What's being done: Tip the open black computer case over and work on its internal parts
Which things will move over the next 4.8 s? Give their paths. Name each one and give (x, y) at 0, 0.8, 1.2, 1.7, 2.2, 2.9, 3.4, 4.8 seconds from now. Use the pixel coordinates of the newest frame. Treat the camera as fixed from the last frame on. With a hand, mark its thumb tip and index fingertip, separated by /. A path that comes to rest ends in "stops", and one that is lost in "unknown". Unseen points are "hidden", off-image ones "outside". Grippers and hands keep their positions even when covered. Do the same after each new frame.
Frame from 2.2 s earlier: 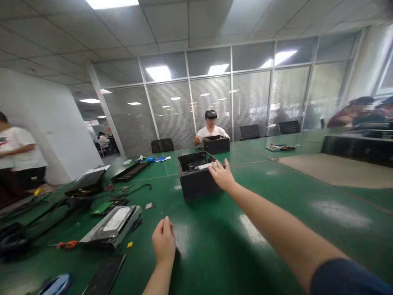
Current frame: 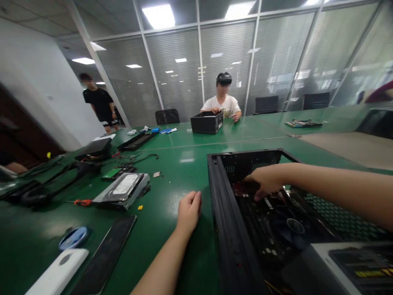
open black computer case with teal fan: (207, 122) (207, 122) (207, 122) (207, 122) (207, 122) (207, 122) (207, 122) (312, 186)
open black computer case with dark fan: (289, 229) (289, 229) (289, 229) (282, 223) (233, 116) stops
small red expansion card: (246, 188) (253, 179) (253, 181) (258, 175) hidden hidden hidden hidden
left hand: (201, 193)/(200, 205) (204, 193)/(203, 205) (203, 193)/(202, 203) (185, 187)/(188, 197) (175, 188)/(182, 198) (197, 192)/(199, 204) (198, 190)/(198, 199) (203, 192)/(200, 191)
right hand: (257, 200)/(243, 181) (252, 173)/(249, 174) (252, 179)/(252, 176) outside/(322, 252) (196, 169)/(188, 150) (282, 189)/(283, 191) (277, 193)/(278, 195) (299, 219)/(295, 206)

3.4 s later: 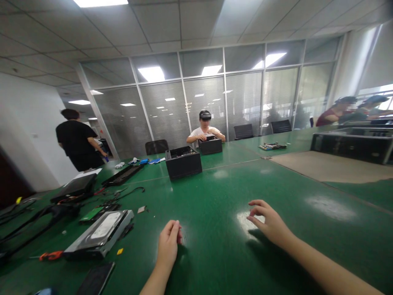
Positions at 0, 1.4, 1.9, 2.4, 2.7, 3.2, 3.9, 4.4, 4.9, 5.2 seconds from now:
open black computer case with teal fan: (210, 146) (271, 206) (286, 260) (286, 260) (286, 260) (286, 260) (286, 260) (286, 260) (232, 212) (207, 190)
left hand: (180, 223)/(181, 232) (186, 224)/(183, 223) (187, 227)/(187, 228) (187, 226)/(187, 229) (187, 226)/(187, 229) (187, 227)/(188, 230) (188, 226)/(188, 230) (187, 228)/(187, 230) (175, 223)/(175, 221) (152, 225)/(156, 225)
right hand: (250, 217)/(252, 218) (256, 239)/(254, 227) (232, 206)/(230, 199) (231, 194)/(231, 196) (232, 194)/(230, 195) (228, 193)/(225, 191) (236, 195)/(235, 195) (242, 217)/(230, 197) unknown

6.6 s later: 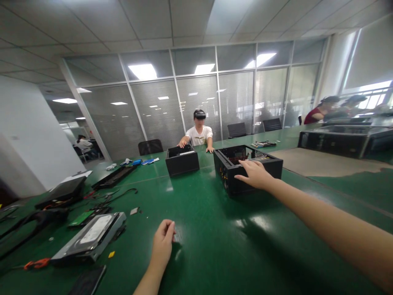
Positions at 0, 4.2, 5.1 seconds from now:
open black computer case with teal fan: (182, 160) (182, 160) (250, 166)
open black computer case with dark fan: (247, 167) (243, 234) (203, 146)
left hand: (175, 223)/(175, 229) (120, 240)/(116, 246) (151, 236)/(149, 241)
right hand: (236, 175)/(240, 162) (283, 266)/(257, 231) (234, 171)/(244, 170)

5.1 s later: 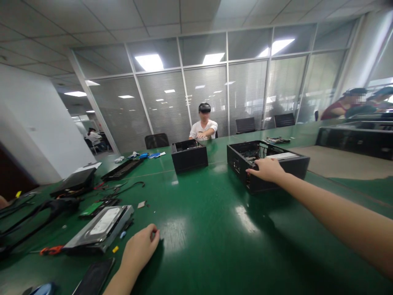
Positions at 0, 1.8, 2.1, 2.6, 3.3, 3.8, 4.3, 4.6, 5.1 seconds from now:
open black computer case with teal fan: (265, 164) (266, 242) (266, 242) (266, 242) (266, 242) (266, 242) (228, 213) (185, 163) (205, 143)
open black computer case with dark fan: (189, 155) (189, 155) (189, 155) (189, 155) (189, 155) (189, 155) (189, 155) (189, 155) (233, 161)
small blue expansion card: hidden (223, 193) (222, 193) (214, 187) (222, 191) hidden hidden hidden hidden
left hand: (158, 232)/(156, 236) (202, 228)/(198, 209) (201, 227)/(197, 208) (201, 228)/(197, 208) (201, 226)/(197, 209) (200, 231)/(197, 211) (153, 216)/(158, 212) (161, 214)/(164, 212) (184, 214)/(184, 215)
right hand: (247, 169)/(257, 168) (225, 187)/(225, 189) (226, 186)/(225, 187) (222, 186)/(220, 184) (230, 188)/(227, 188) (246, 233)/(239, 214) (261, 240)/(222, 208) (188, 179)/(187, 167) unknown

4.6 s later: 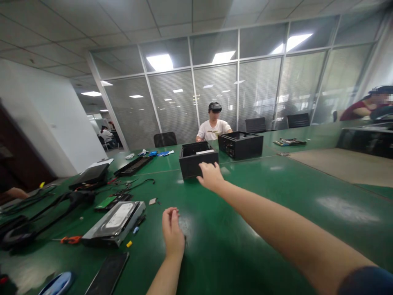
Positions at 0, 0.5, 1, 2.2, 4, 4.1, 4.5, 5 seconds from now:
open black computer case with teal fan: (198, 160) (220, 139) stops
open black computer case with dark fan: (240, 145) (273, 158) (308, 171) (284, 261) (284, 261) (285, 265) (231, 204) (199, 151)
small red expansion card: hidden hidden hidden (239, 210) (256, 213) (256, 213) (256, 213) hidden
left hand: (175, 210)/(177, 209) (198, 212)/(197, 213) (202, 213)/(201, 216) (203, 218)/(203, 218) (205, 220)/(204, 221) (201, 217)/(200, 220) (164, 211)/(167, 213) (183, 208)/(185, 211)

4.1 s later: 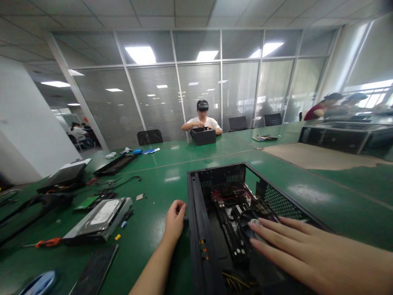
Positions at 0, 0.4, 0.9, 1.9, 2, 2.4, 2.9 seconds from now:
open black computer case with teal fan: (203, 135) (203, 135) (203, 135) (243, 158) (242, 158) (247, 181) (260, 216)
open black computer case with dark fan: (252, 229) (211, 189) (182, 145) stops
left hand: (187, 204)/(186, 208) (152, 204)/(154, 205) (170, 199)/(172, 202) (182, 201)/(181, 204) (182, 201)/(182, 203) (183, 200)/(182, 203) (190, 204)/(190, 206)
right hand: (293, 284)/(256, 237) (228, 206)/(204, 181) (200, 209)/(196, 193) (235, 166)/(242, 161) (236, 166)/(242, 161) (241, 211)/(244, 200) (228, 215)/(228, 211)

